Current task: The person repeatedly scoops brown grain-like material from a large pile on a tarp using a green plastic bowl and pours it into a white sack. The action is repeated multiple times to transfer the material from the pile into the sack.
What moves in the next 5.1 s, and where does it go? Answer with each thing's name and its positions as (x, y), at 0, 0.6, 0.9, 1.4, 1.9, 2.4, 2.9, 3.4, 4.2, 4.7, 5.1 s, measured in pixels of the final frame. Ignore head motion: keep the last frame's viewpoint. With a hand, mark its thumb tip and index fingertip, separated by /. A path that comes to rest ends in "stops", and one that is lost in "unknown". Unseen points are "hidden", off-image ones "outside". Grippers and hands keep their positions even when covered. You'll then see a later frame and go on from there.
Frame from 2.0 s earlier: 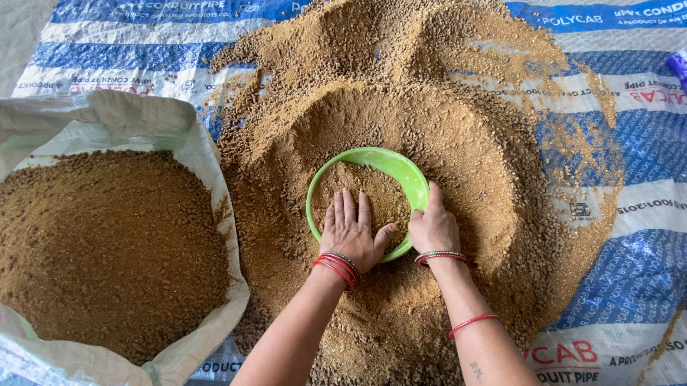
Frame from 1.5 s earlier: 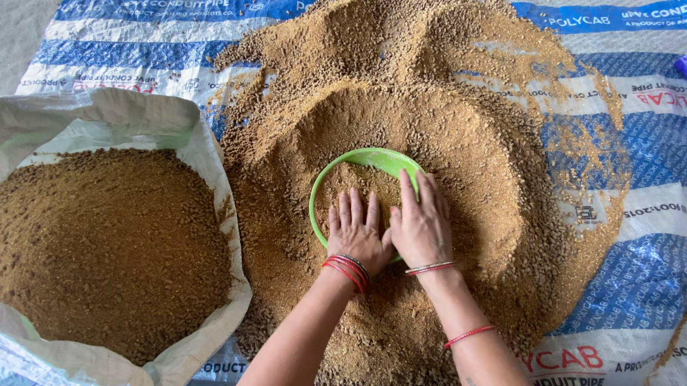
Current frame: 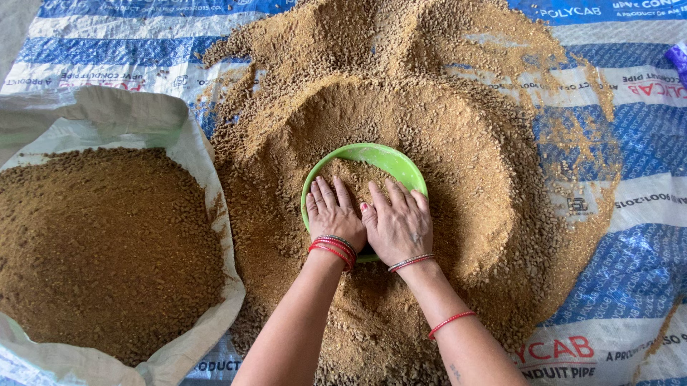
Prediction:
left hand: (364, 204)/(332, 175) (368, 213)/(337, 185) (369, 229)/(353, 189) (375, 212)/(359, 178) (380, 198)/(352, 166) (373, 192)/(341, 159) (373, 205)/(334, 181) (375, 236)/(350, 207) (378, 240)/(347, 205) (345, 221)/(303, 190) (336, 226)/(305, 195)
right hand: (366, 205)/(375, 181) (374, 198)/(374, 183) (380, 195)/(374, 180) (380, 195)/(375, 181) (380, 196)/(374, 181) (379, 197)/(372, 183) (379, 196)/(373, 181) (381, 196)/(374, 181) (403, 190)/(384, 180) (413, 190)/(430, 163) (410, 207)/(435, 173)

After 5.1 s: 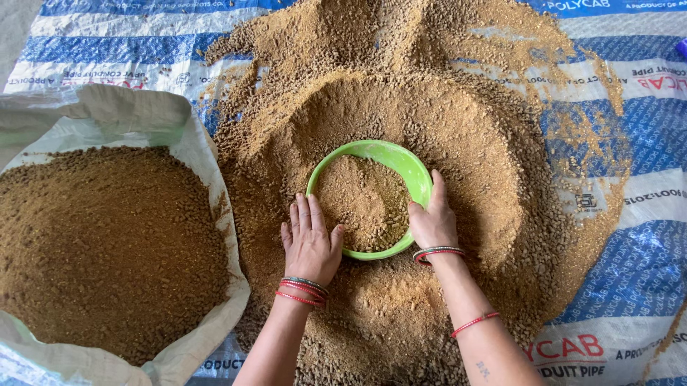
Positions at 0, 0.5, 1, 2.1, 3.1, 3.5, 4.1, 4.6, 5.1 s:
green plastic bowl: (370, 199) (371, 199) (369, 198) (365, 201) outside (135, 148) (361, 180) (527, 166) (499, 151)
left hand: (339, 225)/(307, 194) (345, 224)/(310, 195) (404, 264)/(389, 221) (394, 252)/(405, 218) outside (158, 200)/(135, 189) (361, 256)/(359, 231) (305, 235)/(278, 207) (314, 236)/(282, 208)
right hand: (414, 206)/(439, 171) (411, 204)/(426, 177) (410, 204)/(423, 178) (405, 202)/(417, 181) (363, 190)/(356, 182) (350, 205)/(342, 196) (403, 203)/(398, 187) (572, 189)/(606, 150) (518, 171)/(550, 137)

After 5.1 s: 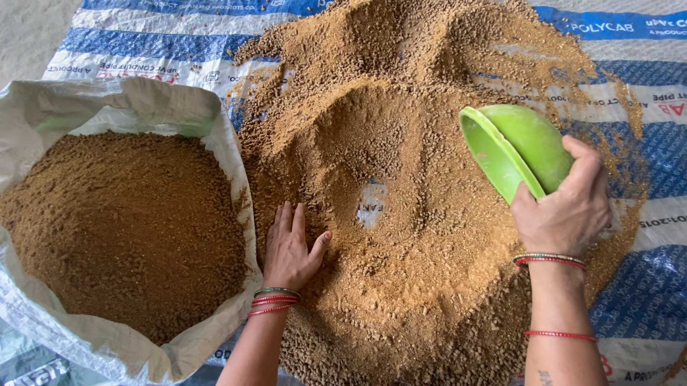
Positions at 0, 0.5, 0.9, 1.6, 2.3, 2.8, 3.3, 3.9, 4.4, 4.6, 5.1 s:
green plastic bowl: (517, 158) (485, 170) (460, 188) (400, 210) (409, 199) (242, 144) (198, 130) (386, 187) (450, 103) (383, 132) (357, 144)
left hand: (328, 231)/(298, 203) (331, 230)/(301, 204) (335, 225)/(307, 208) (343, 215)/(329, 211) (431, 256)/(433, 233) (250, 204)/(237, 206) (218, 196)/(201, 192) (377, 249)/(390, 230) (336, 195)/(312, 155) (332, 183)/(303, 140) (324, 183)/(301, 142)
right hand: (535, 179)/(571, 146) (506, 183)/(531, 146) (497, 193)/(512, 168) (432, 207)/(455, 194) (455, 200)/(446, 195) (412, 169)/(415, 153) (373, 190)/(367, 179) (418, 207)/(417, 195) (458, 143)/(508, 104) (414, 165)/(425, 113) (391, 180)/(383, 124)

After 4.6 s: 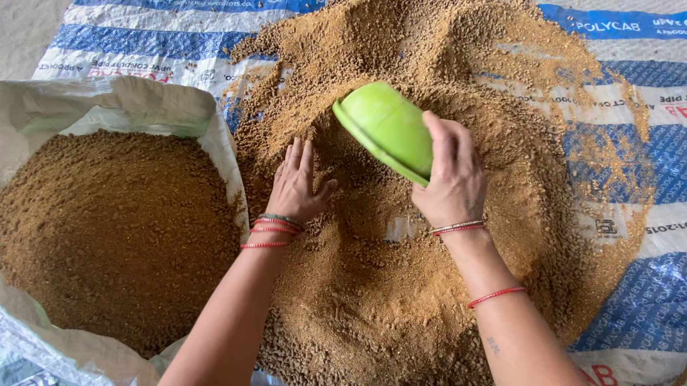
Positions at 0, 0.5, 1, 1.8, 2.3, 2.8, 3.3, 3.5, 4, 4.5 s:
green plastic bowl: (389, 131) (361, 142) (358, 152) (372, 195) (391, 196) (401, 206) (375, 179) (278, 137) (201, 116) (413, 173)
left hand: (333, 182)/(303, 138) (325, 182)/(301, 140) (328, 200)/(310, 163) (343, 210)/(320, 192) (386, 219)/(345, 192) (431, 267)/(435, 231) (386, 232)/(385, 236) (278, 194)/(262, 186) (220, 178)/(191, 171) (390, 245)/(398, 224)
right hand: (420, 165)/(434, 112) (395, 181)/(389, 122) (395, 186)/(384, 130) (400, 207)/(415, 162) (422, 204)/(445, 184) (450, 205)/(439, 199) (434, 193)/(432, 184) (433, 174)/(435, 159) (387, 197)/(383, 183) (449, 199)/(446, 184)

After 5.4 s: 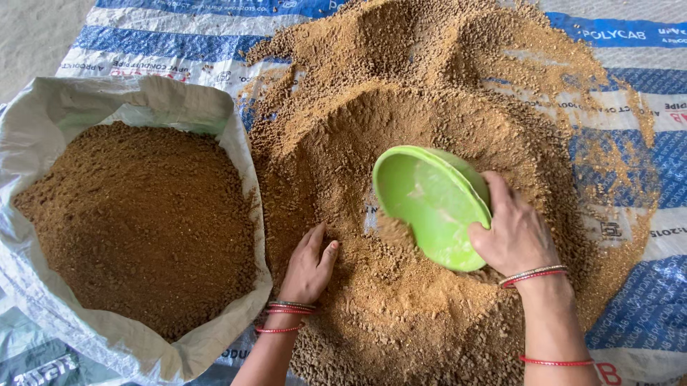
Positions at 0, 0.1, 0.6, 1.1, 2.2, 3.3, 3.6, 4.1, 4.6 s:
green plastic bowl: (434, 207) (420, 212) (392, 220) (390, 222) (416, 205) (412, 191) (407, 184) (274, 140) (182, 138)
left hand: (335, 241)/(318, 221) (334, 240)/(319, 224) (336, 241)/(327, 230) (351, 234)/(338, 221) (353, 200)/(347, 183) (448, 255)/(454, 213) (423, 248)/(426, 227) (266, 206)/(262, 185) (204, 199)/(172, 182)
right hand: (477, 221)/(489, 173) (471, 222)/(478, 180) (417, 234)/(443, 191) (415, 240)/(442, 200) (434, 220)/(464, 187) (464, 215)/(445, 213) (448, 206)/(437, 205) (425, 189)/(418, 178) (370, 215)/(366, 201)

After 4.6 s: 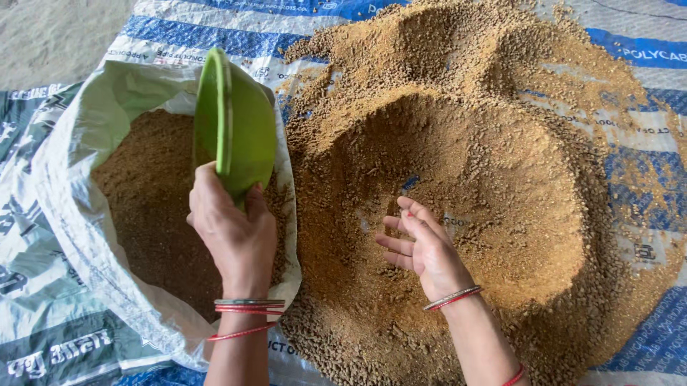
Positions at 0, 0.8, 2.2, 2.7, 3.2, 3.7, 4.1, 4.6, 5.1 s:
green plastic bowl: (235, 127) (463, 183) (485, 178) (472, 178) (472, 177) (468, 178) stops
left hand: (249, 187)/(223, 168) (428, 248)/(437, 218) (383, 246)/(366, 208) (369, 224)/(350, 191) (342, 178)/(319, 138) (336, 172)/(308, 143) (356, 201)/(335, 176) (408, 261)/(394, 221) (354, 217)/(339, 193)
right hand: (406, 214)/(399, 201) (491, 210)/(510, 193) (498, 207)/(537, 168) (489, 208)/(519, 167) (489, 208)/(518, 169) (489, 211)/(513, 174) (484, 211)/(513, 172) stops

